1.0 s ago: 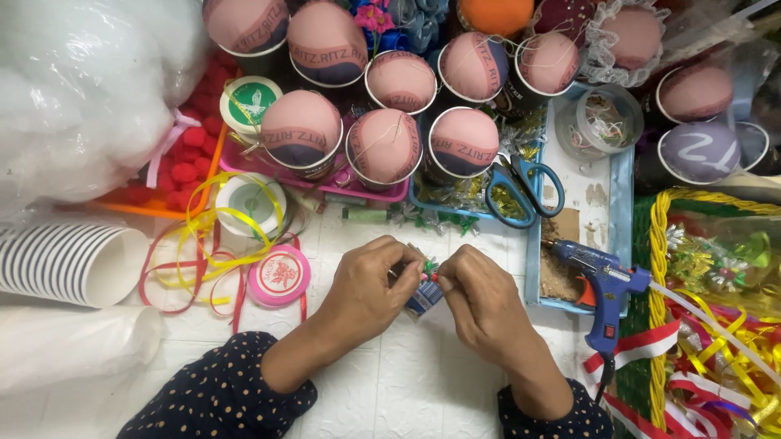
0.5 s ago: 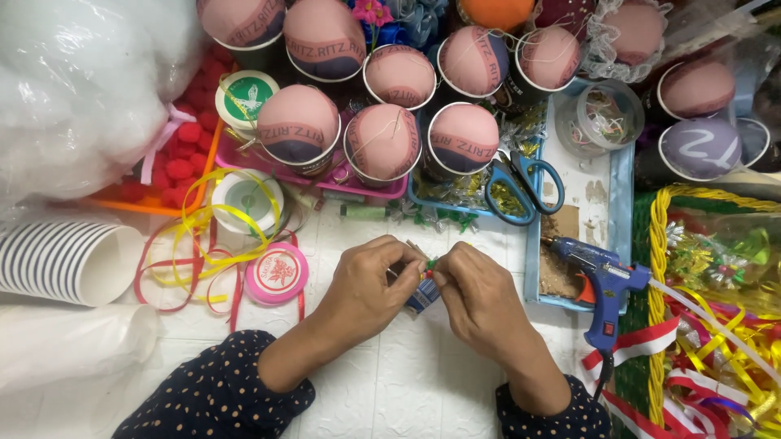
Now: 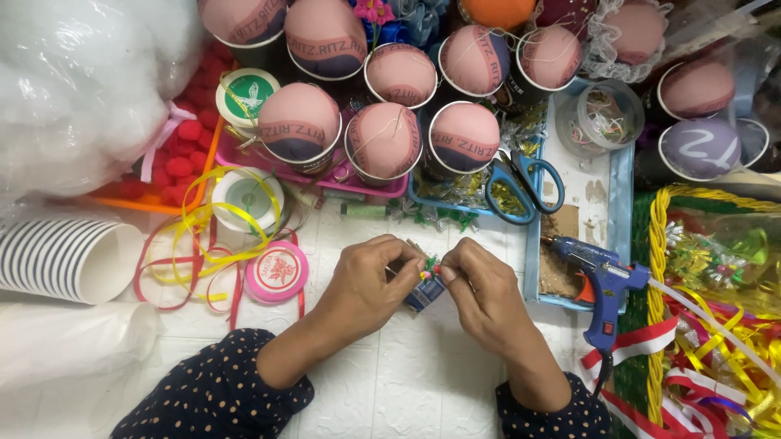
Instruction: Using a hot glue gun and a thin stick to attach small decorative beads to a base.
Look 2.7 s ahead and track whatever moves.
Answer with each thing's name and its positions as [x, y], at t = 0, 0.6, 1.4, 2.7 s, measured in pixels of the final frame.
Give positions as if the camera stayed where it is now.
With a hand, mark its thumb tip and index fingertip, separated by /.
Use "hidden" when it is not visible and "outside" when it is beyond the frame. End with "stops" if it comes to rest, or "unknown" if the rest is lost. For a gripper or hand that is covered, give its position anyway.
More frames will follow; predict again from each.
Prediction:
left hand: [418, 257]/[420, 264] [418, 261]/[421, 266] [424, 273]/[430, 262] [431, 264]/[431, 268]

